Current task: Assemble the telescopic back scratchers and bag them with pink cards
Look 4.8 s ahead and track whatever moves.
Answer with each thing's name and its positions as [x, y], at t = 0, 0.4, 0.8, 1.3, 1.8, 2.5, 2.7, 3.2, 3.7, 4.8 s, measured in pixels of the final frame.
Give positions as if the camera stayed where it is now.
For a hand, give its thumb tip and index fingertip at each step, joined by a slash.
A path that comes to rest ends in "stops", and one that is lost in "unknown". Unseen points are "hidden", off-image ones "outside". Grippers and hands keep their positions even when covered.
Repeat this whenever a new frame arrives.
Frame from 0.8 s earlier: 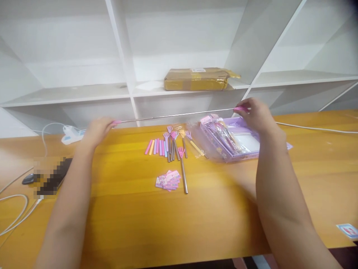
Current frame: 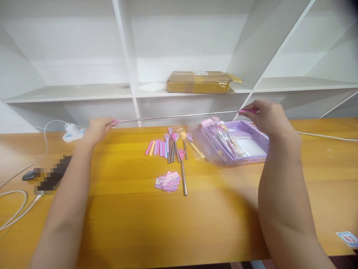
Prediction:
pink telescopic back scratcher: [179, 116] [178, 117] [175, 117] [164, 131] [161, 142] [161, 140] [161, 140] [162, 138] [165, 119] [171, 111]
left hand: [115, 123]/[118, 123] [115, 121]/[117, 121] [118, 122]/[121, 122] [143, 133]/[147, 134] [154, 144]/[156, 145] [154, 142]/[154, 145] [154, 142]/[154, 145] [151, 140]/[153, 141] [123, 123]/[126, 124] [106, 118]/[106, 118]
right hand: [241, 114]/[243, 113] [240, 116]/[239, 117] [232, 115]/[230, 116] [191, 129]/[187, 130] [170, 144]/[173, 145] [171, 142]/[175, 144] [171, 141]/[176, 142] [173, 138]/[178, 140] unknown

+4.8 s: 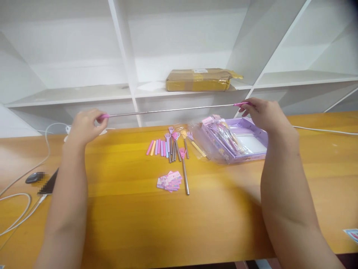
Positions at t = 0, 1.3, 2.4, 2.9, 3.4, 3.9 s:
pink telescopic back scratcher: [171, 110] [168, 121] [138, 138] [135, 131] [162, 144] [161, 146]
clear plastic bag: hidden hidden hidden [199, 139] [160, 134] [155, 143]
left hand: [105, 119]/[105, 119] [133, 132]/[130, 134] [136, 141]/[133, 145] [132, 136]/[131, 132] [169, 149]/[169, 151] [173, 156]/[169, 150]
right hand: [244, 106]/[238, 109] [207, 119]/[197, 117] [198, 135]/[202, 138] [190, 146]/[194, 144] [170, 144]/[171, 145] [164, 147]/[172, 146]

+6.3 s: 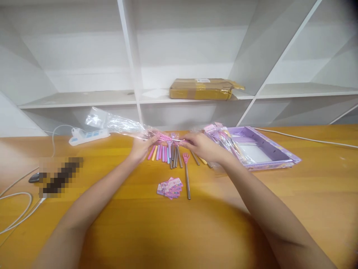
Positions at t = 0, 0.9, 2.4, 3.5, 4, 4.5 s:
pink telescopic back scratcher: [177, 141] [156, 133] [152, 134] [159, 152] [167, 170] [173, 191]
clear plastic bag: [120, 125] [126, 123] [148, 131] [156, 147] [164, 163] [170, 185]
left hand: [160, 135]/[157, 133] [156, 133]/[154, 134] [173, 151]/[171, 154] [173, 173]/[169, 179] [171, 190]/[172, 196] [173, 211]/[172, 219]
right hand: [180, 142]/[185, 149] [180, 144]/[181, 150] [177, 150]/[177, 152] [168, 170]/[175, 171] [173, 188]/[180, 193] [176, 182]/[173, 182]

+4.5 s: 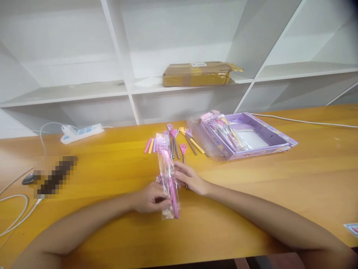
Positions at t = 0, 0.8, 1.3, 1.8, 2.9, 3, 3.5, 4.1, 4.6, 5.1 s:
pink telescopic back scratcher: [171, 183] [167, 230] [169, 233] [167, 232] stops
clear plastic bag: [167, 177] [165, 219] [168, 225] stops
pink printed card: hidden hidden [173, 174] [174, 175] [168, 170] [170, 165] [169, 166] [168, 172] [166, 175] [166, 177]
left hand: [171, 202]/[170, 209] [165, 175]/[163, 175] [163, 185]/[168, 179] [163, 168]/[162, 168] [167, 179]/[165, 167] [167, 179]/[165, 167] [163, 170]/[164, 165] [162, 168]/[164, 164] [163, 168]/[162, 165] [161, 166]/[160, 164]
right hand: [173, 174]/[170, 174] [177, 176]/[178, 179] [174, 178]/[175, 173] [173, 182]/[175, 172] [173, 171]/[171, 168] [173, 169]/[172, 163] [172, 170]/[170, 162] [173, 173]/[167, 171] [172, 177]/[167, 175] [175, 176]/[168, 175]

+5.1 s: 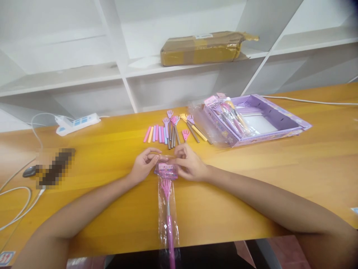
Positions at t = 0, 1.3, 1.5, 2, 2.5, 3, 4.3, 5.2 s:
pink telescopic back scratcher: [168, 219] [166, 213] [166, 212] [168, 211] [169, 212] [167, 211] [231, 112] [231, 117]
clear plastic bag: [168, 212] [166, 206] [165, 206] [167, 205] [168, 206] [166, 204] [228, 109] [229, 115]
pink printed card: [166, 167] [165, 160] [165, 158] [166, 158] [166, 160] [162, 157] [216, 89] [211, 100]
left hand: [160, 156]/[159, 154] [167, 166]/[166, 158] [166, 164]/[165, 157] [166, 161]/[165, 156] [165, 162]/[166, 157] [160, 158]/[161, 155] [156, 155]/[162, 153] [156, 155]/[162, 155]
right hand: [175, 165]/[168, 165] [179, 169]/[166, 167] [177, 170]/[166, 169] [176, 167]/[171, 167] [181, 165]/[176, 168] [173, 181]/[176, 186] [229, 111]/[229, 115] [233, 118]/[237, 121]

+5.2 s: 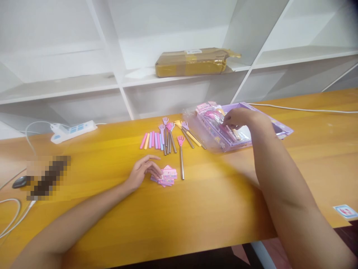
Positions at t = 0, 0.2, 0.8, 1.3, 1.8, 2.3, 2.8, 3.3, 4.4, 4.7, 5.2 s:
pink handle sleeve: [143, 141] [143, 141] [144, 140] [140, 144] [138, 143] [139, 145] [141, 147] [140, 145] [139, 153] [139, 154] [142, 155]
metal rod with pink claw: [182, 158] [182, 158] [182, 158] [182, 158] [177, 154] [167, 146] [167, 137] [164, 138] [162, 144] [160, 146] [160, 149]
left hand: [153, 161]/[159, 161] [153, 162]/[158, 163] [140, 148]/[145, 144] [138, 148]/[137, 143] [135, 147]/[137, 150] [136, 146]/[138, 149] [139, 148]/[140, 151] [139, 147]/[143, 146] [143, 152]/[148, 148] [143, 152]/[147, 149] [144, 155]/[149, 152]
right hand: [225, 125]/[229, 127] [227, 120]/[229, 122] [185, 139]/[185, 144] [186, 138]/[183, 141] [186, 132]/[186, 135] [187, 135]/[182, 137] [190, 130]/[187, 132] [188, 131]/[186, 133] [187, 134]/[185, 135] [186, 136]/[184, 137] [183, 141]/[182, 141]

